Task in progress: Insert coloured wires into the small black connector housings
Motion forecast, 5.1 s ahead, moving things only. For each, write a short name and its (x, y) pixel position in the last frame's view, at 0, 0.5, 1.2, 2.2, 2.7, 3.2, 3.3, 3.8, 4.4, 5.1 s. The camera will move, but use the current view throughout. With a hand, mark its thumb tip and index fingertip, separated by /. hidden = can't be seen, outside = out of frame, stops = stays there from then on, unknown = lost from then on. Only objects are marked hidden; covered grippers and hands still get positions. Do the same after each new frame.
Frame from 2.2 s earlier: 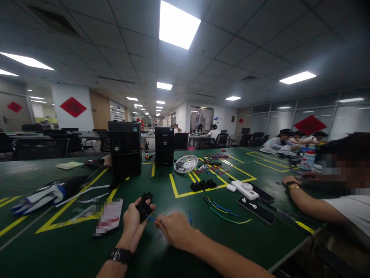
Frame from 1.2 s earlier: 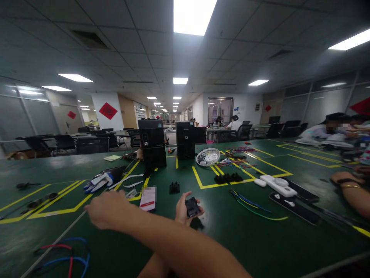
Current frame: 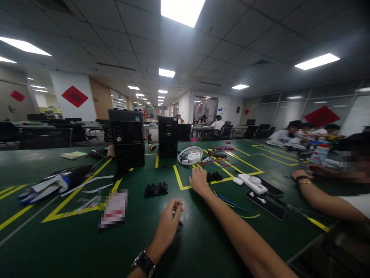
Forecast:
black connector housing: (189, 185) (175, 192) (165, 212) (153, 205) (154, 204) (154, 199) (154, 198) (157, 200) (153, 202) (140, 203)
green wire: (240, 215) (240, 215) (208, 200) (170, 216) (170, 218) (172, 217) (172, 216) (171, 215) (172, 224) (165, 219)
left hand: (182, 206)/(182, 207) (160, 196)/(165, 193) (159, 196)/(165, 194) (148, 192)/(153, 194) (150, 192)/(153, 194) (163, 197)/(153, 189) (163, 197)/(152, 190) (165, 198)/(157, 191) (148, 191)/(152, 192) (137, 196)/(132, 191)
right hand: (188, 178)/(189, 171) (168, 201)/(168, 188) (213, 202)/(212, 204) (175, 217)/(168, 211) (175, 219)/(168, 213) (176, 219)/(169, 215) (176, 219)/(169, 215) (176, 219)/(169, 216) (167, 218)/(165, 222) (160, 213)/(160, 220)

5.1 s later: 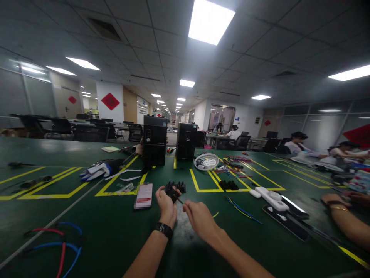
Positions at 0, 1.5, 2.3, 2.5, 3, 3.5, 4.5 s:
black connector housing: (171, 192) (183, 200) (191, 186) stops
black connector housing: (224, 185) (224, 185) (224, 185) (224, 185) (213, 185) (184, 200) (187, 200)
green wire: (191, 208) (112, 227) stops
short yellow wire: (239, 210) (239, 210) (239, 210) (239, 210) (239, 210) (239, 210) (236, 174)
right hand: (185, 204)/(184, 210) (175, 198)/(170, 187) (192, 190)/(191, 179) (200, 186)/(200, 178) (213, 186)/(214, 185) (203, 196)/(201, 189) (239, 180)/(237, 181)

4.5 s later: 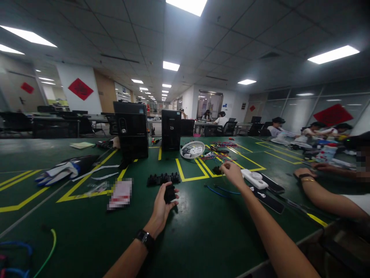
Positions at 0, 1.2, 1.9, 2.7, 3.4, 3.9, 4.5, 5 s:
black connector housing: (169, 194) (165, 191) (171, 192) (164, 197) (155, 191) (156, 194) (169, 199) (189, 180)
short yellow wire: (220, 161) (171, 198) (177, 197) (169, 198) (161, 199) (124, 214) (59, 240) (59, 240)
left hand: (166, 184)/(171, 183) (161, 183)/(164, 180) (168, 185)/(174, 184) (160, 181)/(163, 184) (151, 177)/(148, 173) (142, 180)/(147, 176) (164, 186)/(166, 186) (169, 184)/(168, 183)
right hand: (223, 166)/(221, 168) (171, 199)/(174, 201) (171, 200)/(176, 205) (169, 204)/(170, 211) (165, 200)/(164, 212) (159, 187)/(158, 199) (165, 206)/(161, 188) (191, 183)/(189, 173)

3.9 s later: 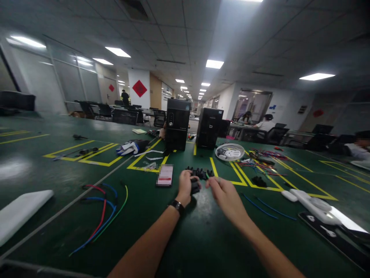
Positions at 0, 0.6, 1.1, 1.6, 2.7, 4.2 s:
black connector housing: (195, 186) (207, 195) (224, 183) (219, 178) stops
black connector housing: (259, 181) (259, 181) (259, 181) (259, 181) (196, 189) (197, 186)
short yellow wire: (168, 194) (128, 196) stops
short blue wire: (258, 208) (258, 208) hidden hidden hidden (203, 197)
left hand: (184, 170)/(188, 168) (202, 181)/(202, 181) (207, 181)/(204, 180) (207, 182)/(204, 179) (198, 181)/(202, 179) (200, 177)/(204, 176)
right hand: (202, 181)/(199, 191) (203, 200)/(201, 183) (225, 186)/(223, 175) (220, 182)/(218, 169) (237, 187)/(236, 183) (201, 192)/(199, 201)

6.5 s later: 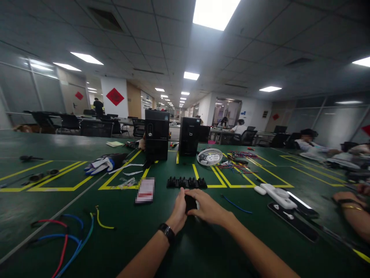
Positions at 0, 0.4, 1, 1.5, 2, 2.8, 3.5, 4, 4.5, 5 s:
black connector housing: (182, 182) (182, 182) (190, 182) (215, 182) (217, 182) stops
black connector housing: (192, 183) (192, 183) (199, 182) (224, 182) (225, 183) stops
black connector housing: (202, 183) (202, 183) (209, 183) (237, 183) stops
black connector housing: (190, 203) (215, 180) (216, 182) (248, 186) (241, 184) (246, 183) stops
black connector housing: (172, 182) (174, 182) (179, 182) (206, 183) (210, 182) (186, 186) (187, 186) (188, 187) (190, 188) (195, 189)
short blue wire: (236, 206) (236, 206) (236, 206) (236, 206) (236, 206) (197, 189) (193, 195) (196, 193) (197, 194) hidden
left hand: (183, 186)/(189, 190) (174, 176)/(174, 170) (180, 174)/(179, 174) (207, 179)/(203, 175) (211, 187)/(210, 180) (194, 194)/(186, 183) (188, 192)/(186, 181) (189, 192)/(187, 182) (189, 184)/(191, 183) (194, 188)/(197, 186)
right hand: (190, 216)/(184, 193) (215, 185)/(212, 172) (218, 187)/(211, 174) (257, 190)/(248, 179) (246, 187)/(239, 178) (197, 190)/(196, 191) (192, 193)/(195, 195) (195, 191)/(198, 195) (195, 192)/(198, 195) (197, 195)/(199, 197)

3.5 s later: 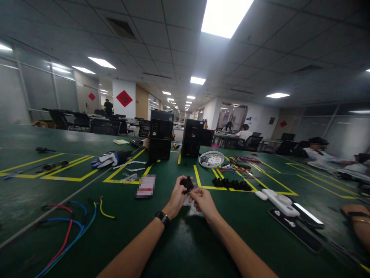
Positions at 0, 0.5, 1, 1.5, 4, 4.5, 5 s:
black connector housing: (187, 184) (187, 185) (190, 186) (197, 187) (196, 208) (199, 207) (191, 205)
red wire: (71, 219) (71, 219) (71, 219) hidden hidden hidden (200, 159)
left hand: (187, 189)/(185, 179) (188, 189)/(186, 180) (187, 181)/(190, 181) (193, 185)/(196, 184) (196, 190)/(199, 191) (199, 192)/(200, 193) (192, 188)/(193, 189)

